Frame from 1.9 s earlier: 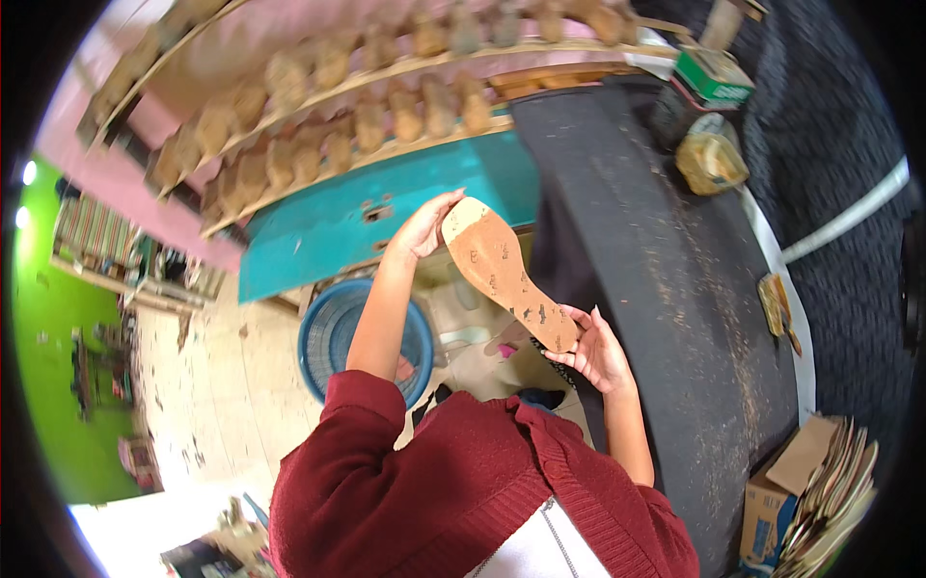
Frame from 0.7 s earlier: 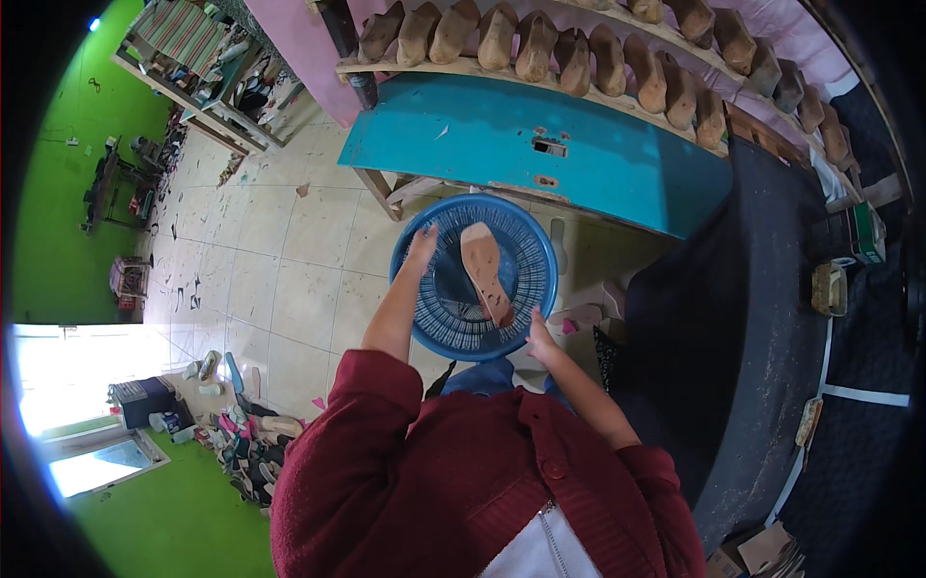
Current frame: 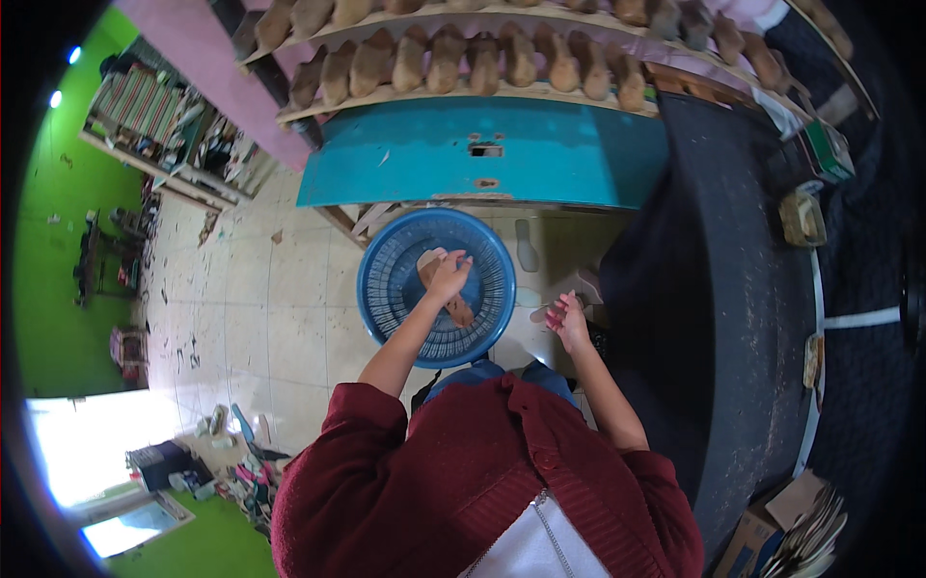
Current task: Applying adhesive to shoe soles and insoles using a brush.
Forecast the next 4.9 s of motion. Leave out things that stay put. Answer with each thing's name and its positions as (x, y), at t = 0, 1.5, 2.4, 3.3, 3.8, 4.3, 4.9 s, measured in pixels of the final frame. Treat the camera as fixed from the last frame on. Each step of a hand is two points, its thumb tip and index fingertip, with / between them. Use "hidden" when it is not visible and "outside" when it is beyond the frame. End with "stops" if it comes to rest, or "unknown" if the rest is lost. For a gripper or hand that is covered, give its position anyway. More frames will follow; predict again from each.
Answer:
left hand: (468, 259)/(462, 252) (783, 545)/(797, 545) (789, 563)/(802, 564) (790, 563)/(803, 564) unknown
right hand: (573, 293)/(559, 298) outside outside unknown

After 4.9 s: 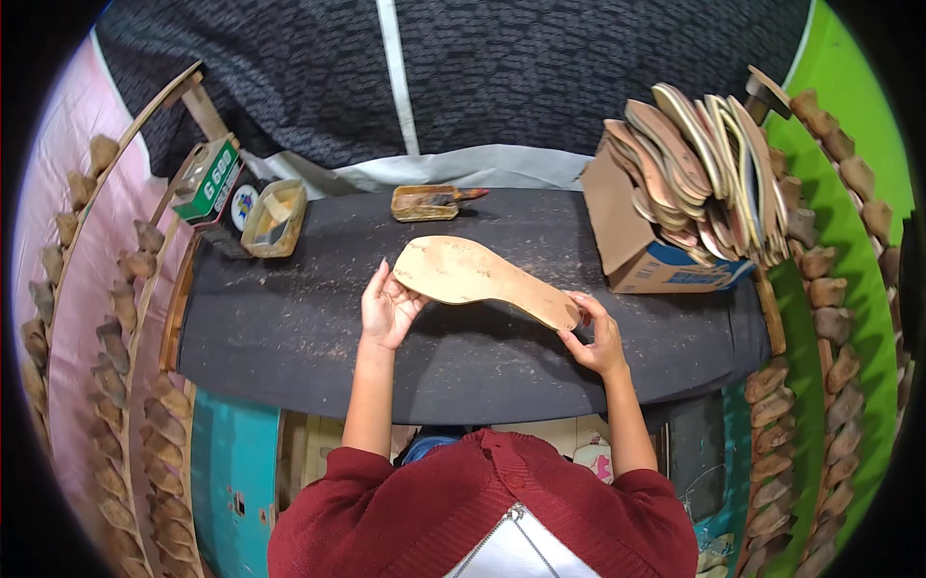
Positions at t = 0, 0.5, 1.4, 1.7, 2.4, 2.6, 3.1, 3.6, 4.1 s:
light tan shoe sole: (485, 277) (416, 272) (419, 266) (416, 258) (418, 273) stops
dark glue brush with orange handle: (446, 198) (446, 198) (446, 198) (446, 198) (445, 199) (440, 192) (420, 189) (421, 187) (443, 199)
left hand: (382, 263)/(418, 255) (337, 254)/(368, 234) (339, 247)/(372, 232) (347, 240)/(373, 232) (354, 255)/(371, 258) (356, 254)/(372, 257) (357, 247)/(377, 255) stops
right hand: (563, 331)/(582, 298) (489, 321)/(496, 284) (482, 306)/(490, 273) (480, 294)/(482, 260) (481, 185)/(482, 194) (460, 178)/(460, 181) (435, 174)/(433, 174) (449, 187)/(442, 183) (501, 205)/(491, 201)

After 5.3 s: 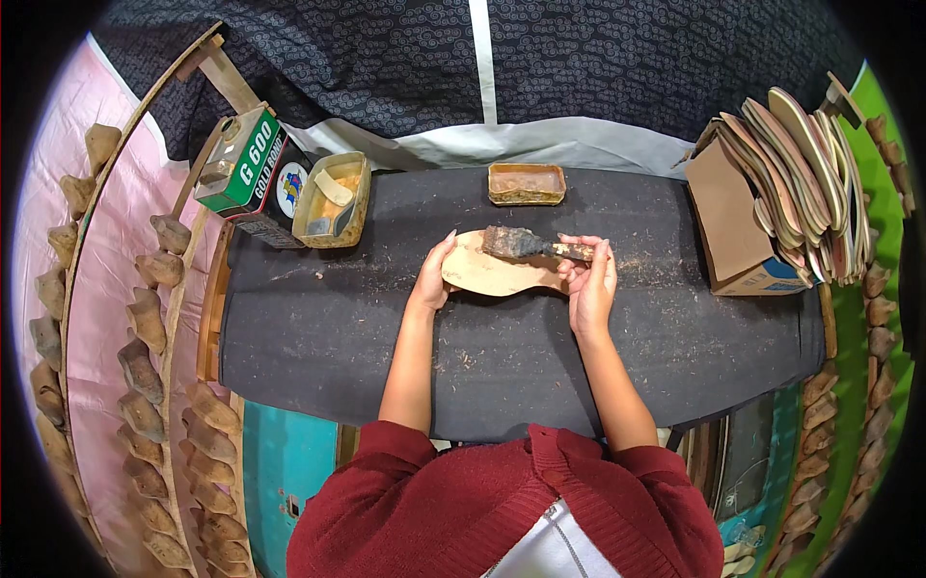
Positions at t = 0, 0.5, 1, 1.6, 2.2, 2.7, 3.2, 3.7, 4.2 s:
dark glue brush with orange handle: (538, 246) (539, 246) (547, 243) (535, 245) (546, 241) (558, 242) (558, 245) (553, 248) (564, 246)
right hand: (607, 244)/(585, 242) (609, 249)/(586, 244) (613, 248)/(591, 241) (604, 253)/(582, 244) (611, 250)/(588, 243) (625, 245)/(599, 239) (628, 245)/(601, 240) (626, 245)/(598, 241) (638, 248)/(611, 241)

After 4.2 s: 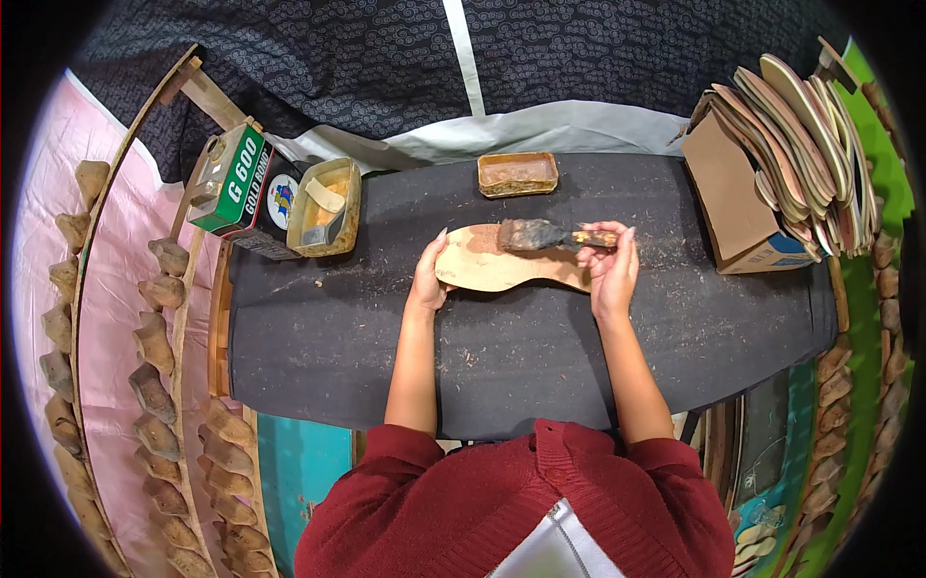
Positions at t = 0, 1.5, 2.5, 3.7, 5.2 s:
dark glue brush with orange handle: (557, 236) (574, 235) (570, 236) (592, 248) (595, 257)
right hand: (636, 232)/(607, 226) (638, 235)/(618, 232) (637, 233)/(618, 235) (653, 237)/(633, 243) (657, 234)/(641, 246)

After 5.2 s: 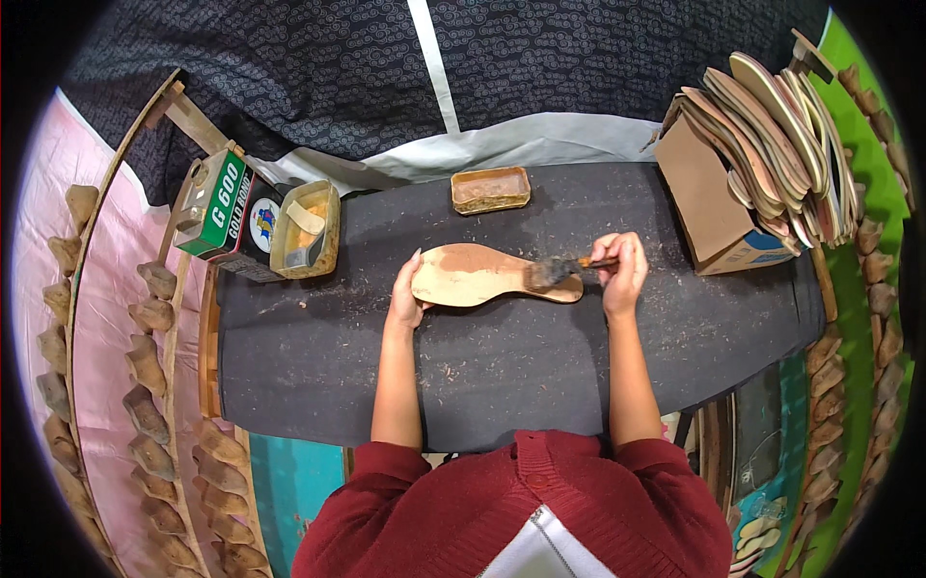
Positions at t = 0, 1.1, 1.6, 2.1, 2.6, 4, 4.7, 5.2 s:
dark glue brush with orange handle: (570, 267) (524, 184) (524, 181) (591, 233) (571, 249) (577, 255) (599, 258) (597, 255)
left hand: (415, 253)/(441, 257) (401, 256)/(427, 255) stops
right hand: (630, 241)/(616, 254) (560, 184)/(548, 181) (568, 177)/(554, 175) (659, 230)/(642, 231) (640, 236)/(622, 237) (633, 229)/(615, 240) (651, 224)/(636, 236) (651, 224)/(636, 234)

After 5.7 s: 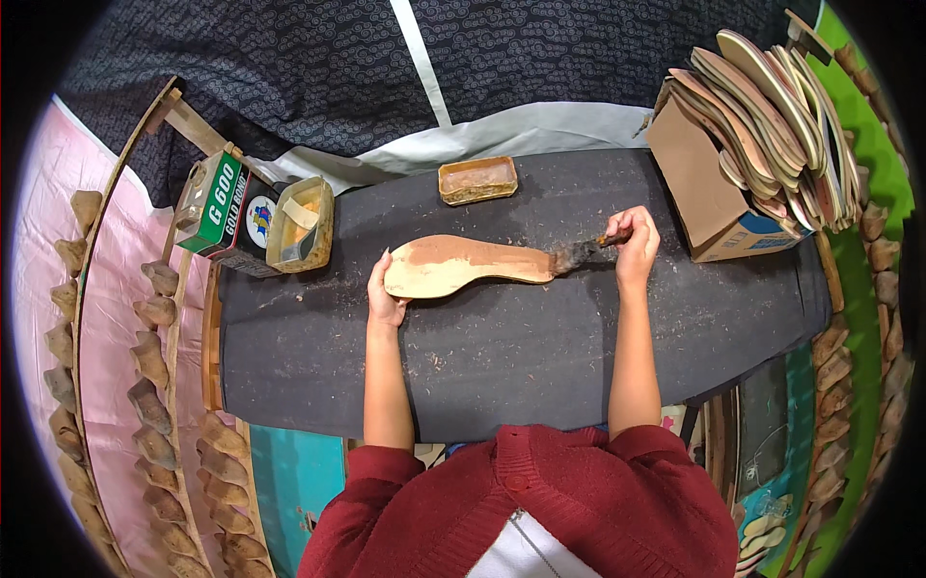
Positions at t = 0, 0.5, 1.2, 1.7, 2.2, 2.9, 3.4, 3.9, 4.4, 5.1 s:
dark glue brush with orange handle: (590, 247) (592, 247) (590, 253) (588, 254) (570, 257) (585, 255) (564, 253) (544, 254) (542, 255) (568, 260)
right hand: (638, 213)/(622, 225) (644, 218)/(629, 229) (637, 220)/(621, 234) (633, 221)/(618, 237) (622, 224)/(604, 238) (629, 223)/(613, 238) (614, 224)/(598, 239) (601, 228)/(585, 240) (600, 234)/(585, 247) (613, 229)/(600, 245)

